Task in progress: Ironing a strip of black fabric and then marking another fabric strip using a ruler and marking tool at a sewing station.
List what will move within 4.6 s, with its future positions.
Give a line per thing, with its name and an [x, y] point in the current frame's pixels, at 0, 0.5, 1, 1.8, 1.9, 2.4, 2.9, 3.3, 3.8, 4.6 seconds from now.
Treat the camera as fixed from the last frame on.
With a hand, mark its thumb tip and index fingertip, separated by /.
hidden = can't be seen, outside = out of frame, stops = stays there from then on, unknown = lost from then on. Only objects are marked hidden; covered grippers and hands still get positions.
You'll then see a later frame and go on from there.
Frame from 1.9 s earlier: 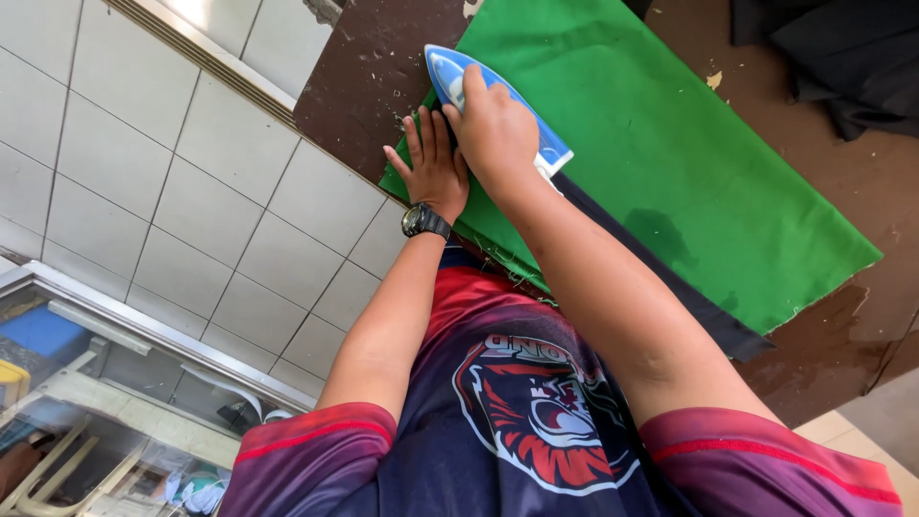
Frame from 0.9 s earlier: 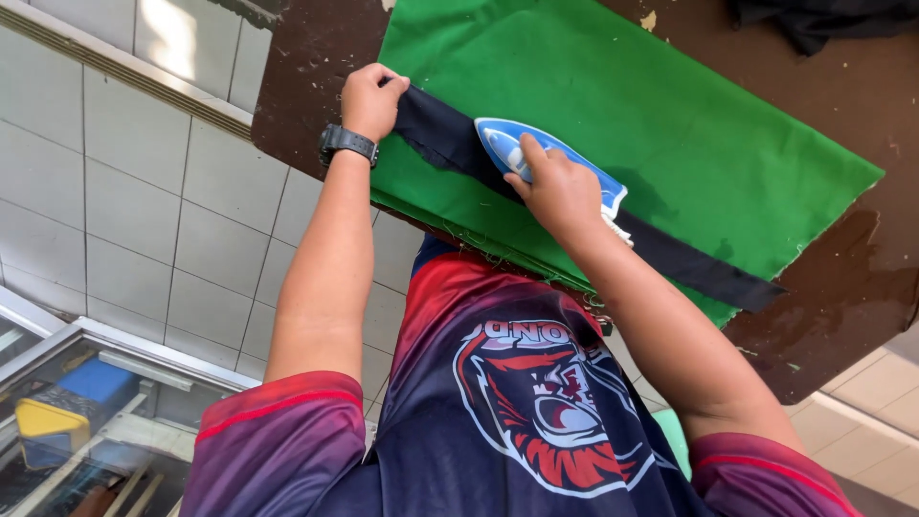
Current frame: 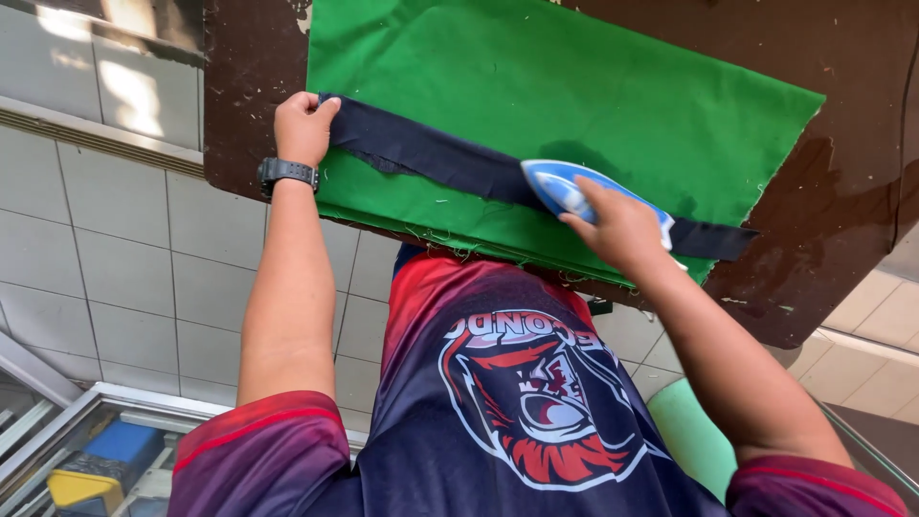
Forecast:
blue and white iron: [596, 204] [611, 217] [660, 272] [647, 221] [640, 221] [629, 202] [613, 217] [618, 220] [618, 222] [603, 235]
long black fabric strip: [495, 177] [497, 163] [475, 178] [434, 205] [434, 205] [423, 199] [405, 187] [410, 188] [414, 196] [247, 348]
left hand: [335, 99]/[326, 116] [259, 104]/[263, 100] unknown
right hand: [567, 218]/[580, 178] [577, 240]/[589, 197] [695, 273]/[696, 247] [670, 198]/[687, 180] [662, 198]/[680, 178] [651, 180]/[678, 156] [617, 205]/[636, 215] [616, 206]/[633, 222] [618, 208]/[631, 220] [500, 198]/[524, 165]

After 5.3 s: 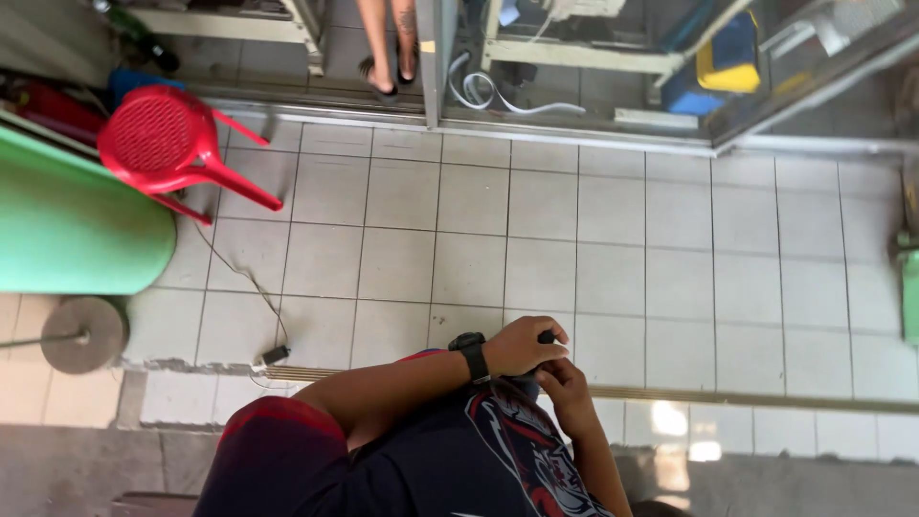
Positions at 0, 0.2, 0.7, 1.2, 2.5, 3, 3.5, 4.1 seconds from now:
long black fabric strip: [543, 345] [534, 308] [415, 215] [307, 77] outside outside outside outside
left hand: [566, 348]/[565, 346] [549, 305]/[550, 301] [415, 189]/[416, 194] [295, 61]/[298, 70] outside outside outside outside
right hand: [533, 369]/[526, 358] [525, 331]/[521, 330] [424, 208]/[426, 214] [312, 62]/[315, 72] outside outside outside outside

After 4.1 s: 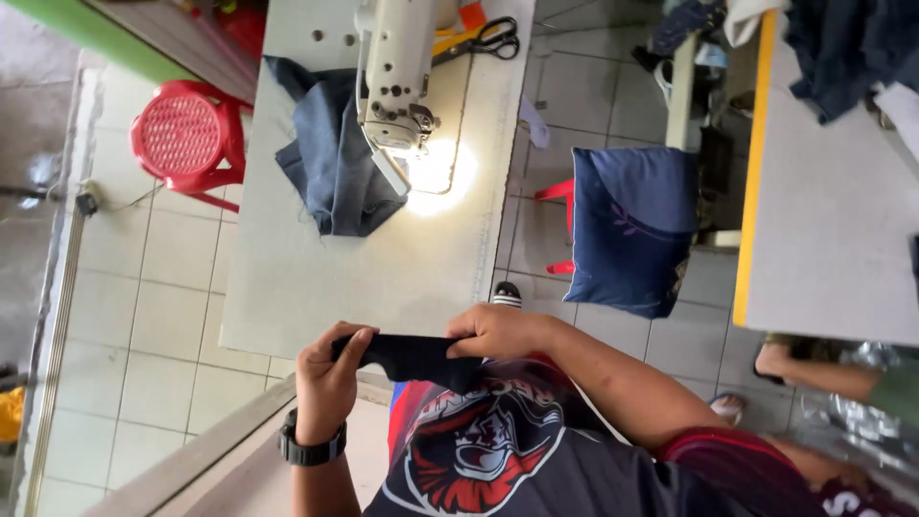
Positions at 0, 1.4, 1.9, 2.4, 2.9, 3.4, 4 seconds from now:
long black fabric strip: [414, 358] [377, 414] [469, 288] [482, 273] [481, 277] [473, 318] outside
red stool with blue cushion: [629, 230] [629, 230] [615, 148] hidden hidden hidden hidden
left hand: [363, 337]/[373, 343] outside [408, 289]/[413, 291] [432, 257]/[442, 269] [435, 261]/[443, 272] [441, 352]/[450, 349] outside
right hand: [448, 359]/[453, 362] [541, 244]/[530, 241] [560, 191]/[565, 186] [535, 172]/[531, 159] [553, 192]/[551, 187] [550, 152]/[556, 148] [399, 314]/[424, 297]

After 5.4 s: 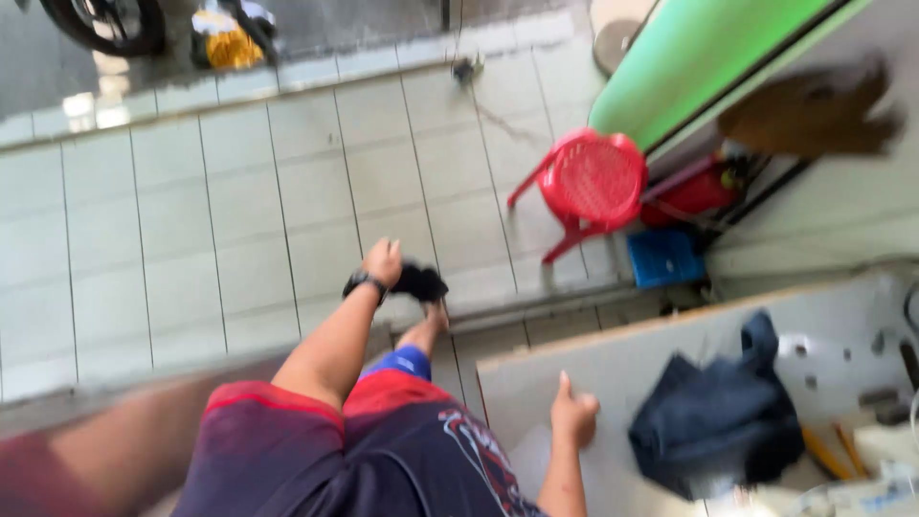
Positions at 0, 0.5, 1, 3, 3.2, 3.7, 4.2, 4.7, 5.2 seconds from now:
long black fabric strip: [418, 281] [324, 211] [285, 195] hidden hidden [420, 93] [490, 110] [496, 173] [495, 250]
dark blue-gray fabric panel: hidden hidden hidden outside outside outside [311, 90] [384, 380] outside
left hand: [398, 244]/[392, 251] [310, 202]/[299, 223] [277, 173]/[273, 194] unknown

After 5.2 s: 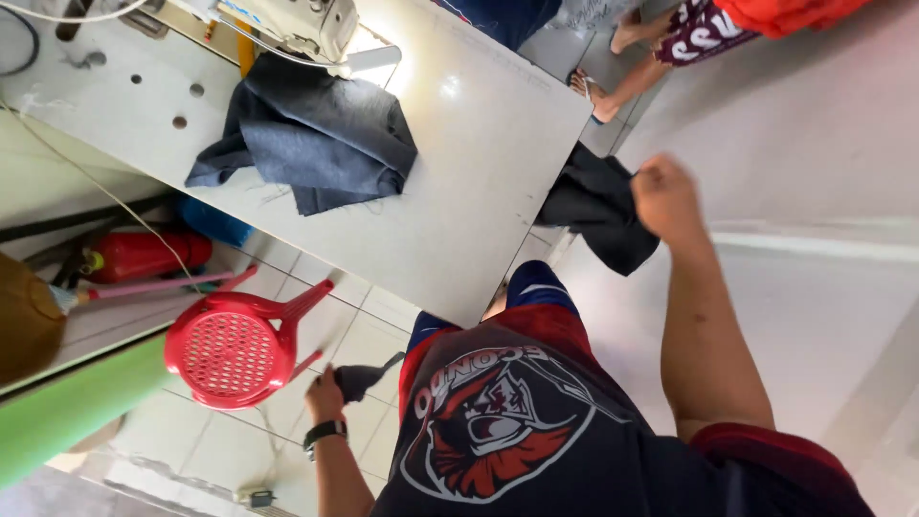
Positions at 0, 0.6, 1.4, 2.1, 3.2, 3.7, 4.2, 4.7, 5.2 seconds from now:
long black fabric strip: [362, 378] [406, 350] [471, 121] [414, 211] [429, 235] [446, 255] [441, 216] stops
dark blue-gray fabric panel: [600, 208] [639, 76] outside [479, 126] [462, 124] [476, 142] [471, 122] stops
red stool with blue cushion: [503, 17] [503, 17] [503, 17] outside hidden hidden hidden hidden hidden
left hand: [330, 376]/[328, 363] [411, 376]/[371, 374] [554, 31]/outside [522, 159]/[507, 176] [442, 102]/[460, 99] [460, 114]/[480, 108] [456, 107]/[472, 110] [458, 112]/[468, 112] [464, 108]/[473, 110]
right hand: [646, 180]/[644, 185] [617, 17]/[628, 20] outside outside unknown

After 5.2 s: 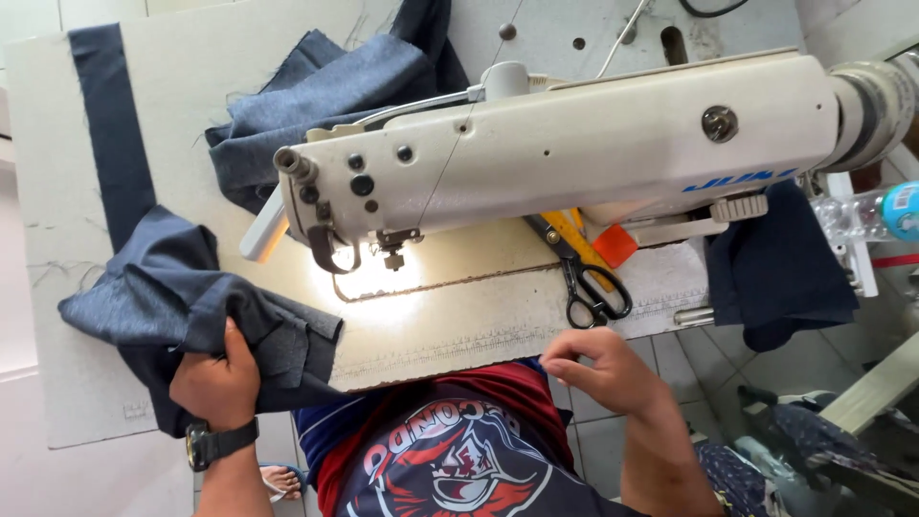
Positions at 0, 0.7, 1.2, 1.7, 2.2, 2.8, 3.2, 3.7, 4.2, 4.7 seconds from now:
long black fabric strip: [121, 158] [119, 159] [133, 229] [153, 262] [159, 225] [170, 206] [171, 220] [172, 331] [162, 367] [186, 347]
dark blue-gray fabric panel: [201, 309] [205, 312] [246, 310] [278, 377] [454, 407] [527, 385] [559, 368] stops
frayed blue denim piece: [323, 98] [323, 98] [323, 98] [323, 98] [323, 98] [323, 98] [323, 98] [323, 98] [323, 98] [285, 148]
left hand: [226, 324]/[223, 333] [238, 316]/[219, 333] [300, 347]/[291, 346] [202, 363]/[200, 348] [231, 341]/[241, 336] [287, 334]/[289, 325] [313, 364]/[322, 352] outside outside [135, 333]/[114, 312]
right hand: [545, 366]/[545, 375] [505, 329]/[501, 329] [344, 402]/[335, 324] [335, 418]/[324, 410] [552, 447]/[551, 446] [570, 372]/[597, 347] [436, 421]/[423, 374] [266, 397]/[244, 390] [259, 332]/[251, 292] [265, 313]/[256, 291]

